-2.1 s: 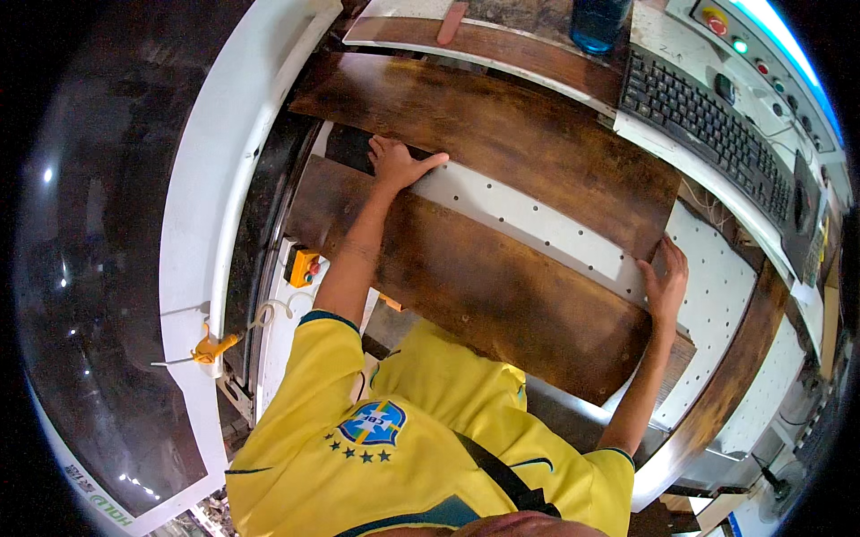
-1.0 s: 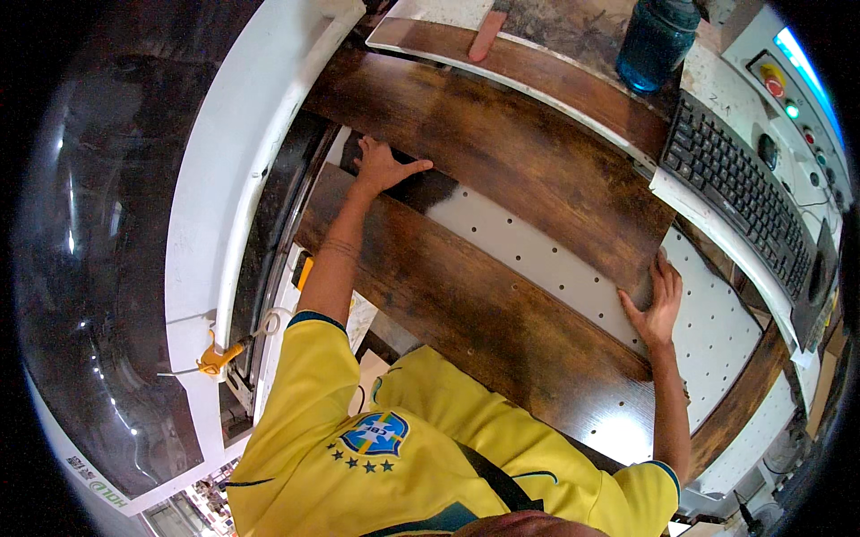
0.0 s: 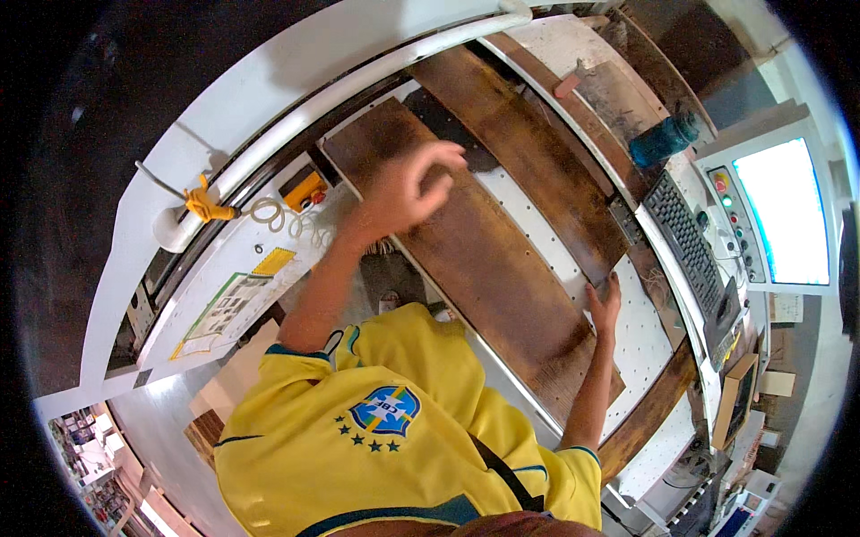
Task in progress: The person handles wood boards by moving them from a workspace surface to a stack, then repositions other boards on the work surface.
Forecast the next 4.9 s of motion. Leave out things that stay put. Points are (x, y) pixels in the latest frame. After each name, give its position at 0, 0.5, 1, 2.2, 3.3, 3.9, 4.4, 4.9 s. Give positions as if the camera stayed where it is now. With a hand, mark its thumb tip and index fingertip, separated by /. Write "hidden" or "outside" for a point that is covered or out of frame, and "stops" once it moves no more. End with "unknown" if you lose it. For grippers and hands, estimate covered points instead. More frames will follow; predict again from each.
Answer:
long dark wood-grain board: (531, 150) (489, 106) (489, 106) (489, 106) (489, 106) (489, 106) (489, 106) hidden
long dark wood-grain board with drilled holes: (477, 255) (477, 255) (477, 255) (471, 251) (504, 274) (464, 308) (458, 324) (478, 455)
yellow air blow gun with coiled hose: (204, 204) (199, 206) (338, 227) (184, 219) hidden hidden hidden hidden
left hand: (447, 180)/(457, 165) (213, 195)/(193, 185) (345, 229)/(329, 237) (212, 219)/(191, 217) (417, 107)/(385, 106) (495, 151)/(467, 134) (521, 136)/(492, 120) (671, 280)/(663, 242)
right hand: (588, 285)/(608, 274) (578, 310)/(584, 309) (600, 326)/(607, 324) (604, 403)/(603, 408) (593, 400)/(582, 405) (535, 446)/(515, 449) (495, 467)/(474, 465) outside/(398, 525)

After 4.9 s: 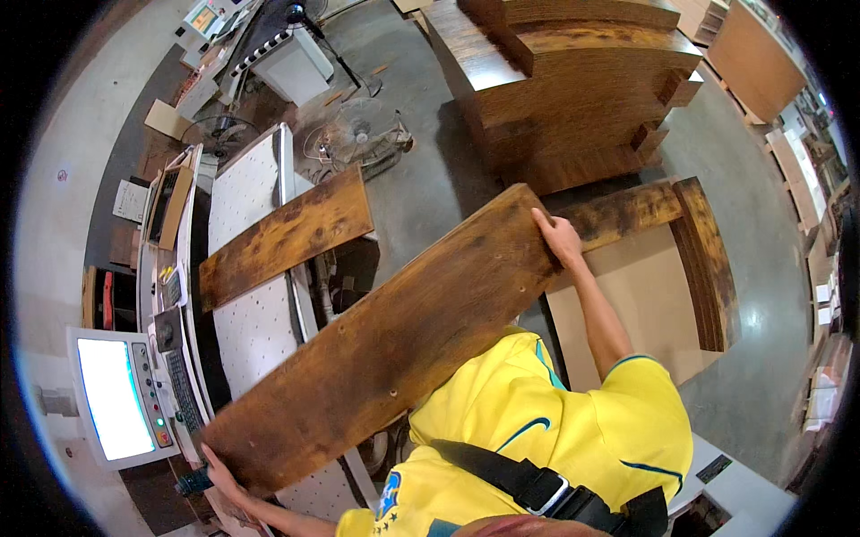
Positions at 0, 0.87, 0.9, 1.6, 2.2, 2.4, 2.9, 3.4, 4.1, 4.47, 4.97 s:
long dark wood-grain board with drilled holes: (390, 342) (423, 116) (420, 110) (464, 89) (514, 54) (553, 58) (613, 49) (610, 50) (612, 59) (605, 58) (608, 65)
left hand: (207, 452)/(212, 455) (244, 73)/(233, 104) (247, 71)/(233, 101) (331, 74)/(325, 96) (360, 63)/(357, 85) (389, 73)/(388, 94) (482, 62)/(472, 86) (492, 53)/(487, 74) (506, 55)/(502, 74) (510, 58)/(498, 81) (518, 76)/(525, 96)
right hand: (530, 211)/(539, 225) (610, 207)/(600, 225) (610, 200)/(601, 220) (676, 118)/(679, 150) (673, 75)/(681, 102) (678, 66)/(688, 89) (693, 35)/(701, 52) (679, 51)/(686, 59) (684, 53)/(695, 67) (687, 54)/(699, 65) (693, 63)/(699, 81)

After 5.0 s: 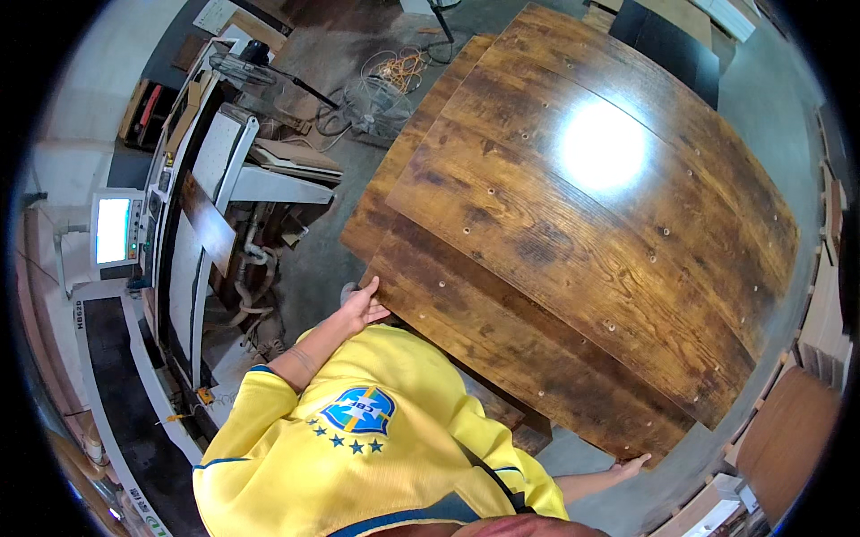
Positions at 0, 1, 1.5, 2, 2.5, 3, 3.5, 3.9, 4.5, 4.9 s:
long dark wood-grain board with drilled holes: (527, 352) (495, 327) (501, 333) (527, 327) (503, 323) (426, 302) (350, 319) (350, 319) (350, 319) hidden
left hand: (380, 277)/(383, 288) (427, 226)/(423, 208) (429, 230)/(422, 211) (427, 230)/(424, 208) (435, 232)/(429, 209) (433, 230)/(420, 231) (247, 239)/(250, 232) (218, 258)/(213, 259) (240, 274)/(241, 272) (236, 328)/(236, 329)

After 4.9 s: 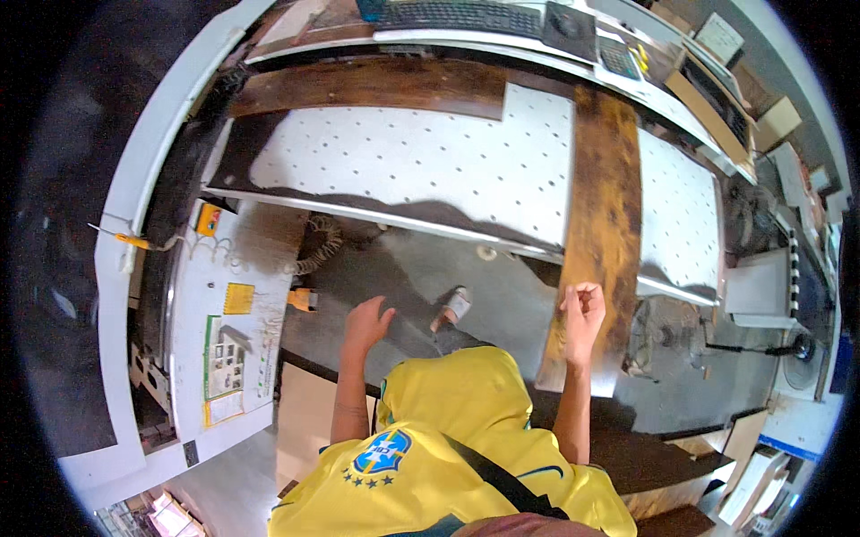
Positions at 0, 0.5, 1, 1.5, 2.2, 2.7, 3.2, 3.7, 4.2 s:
long dark wood-grain board: (370, 83) (370, 83) (369, 81) (344, 83) (305, 82) (320, 80) (356, 92) (342, 113) (333, 173)
yellow air blow gun with coiled hose: (130, 240) (130, 240) (130, 240) (128, 247) (264, 138) (194, 138) (121, 254) stops
left hand: (390, 311)/(380, 298) (336, 304)/(326, 297) (187, 289)/(168, 289) (133, 242)/(129, 257) (268, 138)/(262, 145) (191, 144)/(205, 142) (122, 260)/(121, 270) (177, 224)/(169, 226) (291, 170)/(287, 158)
right hand: (568, 286)/(572, 290) (476, 134)/(495, 121) (490, 92)/(521, 83) (496, 125)/(516, 114) (499, 142)/(511, 141) (445, 121)/(454, 110) (375, 86)/(390, 65) (358, 113)/(375, 84) (340, 166)/(357, 135)

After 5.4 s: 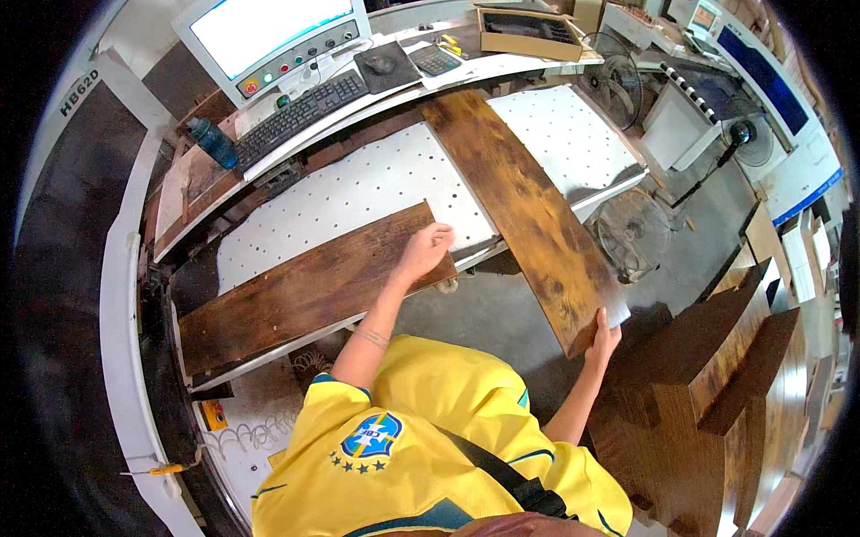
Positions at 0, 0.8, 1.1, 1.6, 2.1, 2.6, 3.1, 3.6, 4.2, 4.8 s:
long golden-brown wood-grain board: (531, 215) (540, 294) (419, 299) (210, 346) (169, 339) (211, 262) (178, 251) (179, 222) (181, 220) (174, 242)
left hand: (451, 238)/(447, 231) (499, 297)/(498, 306) (400, 321)/(404, 331) (255, 350)/(266, 355) (239, 341)/(250, 344) (248, 307)/(248, 308) (231, 284)/(216, 296) (225, 284)/(206, 304) (215, 290)/(198, 309) (222, 283)/(211, 304)
right hand: (602, 311)/(606, 311) (670, 449)/(662, 458) (648, 364)/(653, 371) (454, 291)/(464, 274) (334, 302)/(345, 294) (329, 193)/(342, 184) (349, 214)/(349, 195) (335, 220)/(334, 191) (322, 227)/(320, 200) (320, 218)/(317, 195)

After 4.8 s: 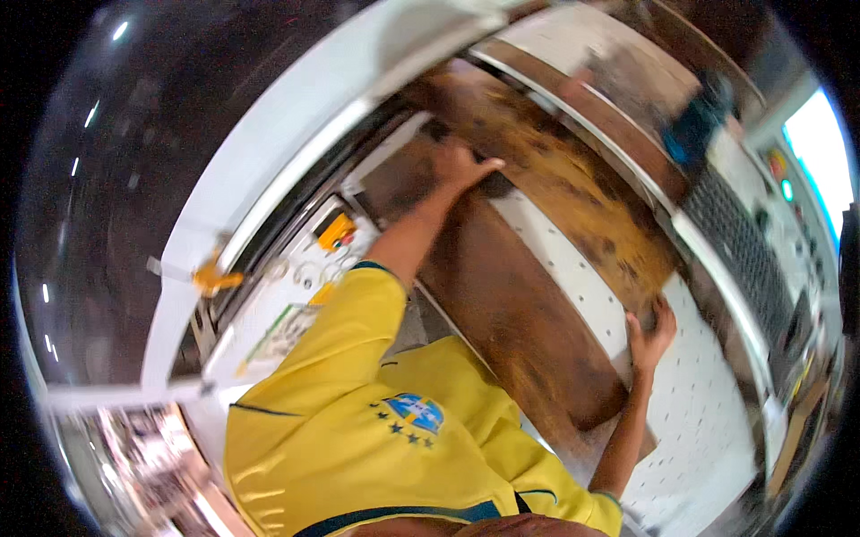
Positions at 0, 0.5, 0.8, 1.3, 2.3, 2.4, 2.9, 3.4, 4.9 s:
long golden-brown wood-grain board: (564, 181) (414, 211) (414, 211) hidden hidden hidden hidden hidden hidden
left hand: (505, 169)/(468, 154) (500, 296)/(495, 297) (401, 329)/(411, 314) (355, 364)/(346, 350) (379, 433)/(374, 430) (411, 441)/(410, 442) (531, 427)/(530, 419) (483, 453)/(480, 447) (482, 473)/(504, 467)
right hand: (631, 315)/(658, 299) (583, 249)/(581, 252) (413, 330)/(417, 325) (371, 361)/(367, 349) (373, 409)/(378, 404) (390, 362)/(395, 357) (365, 371)/(371, 364) (328, 425)/(330, 416) (397, 490)/(392, 482)

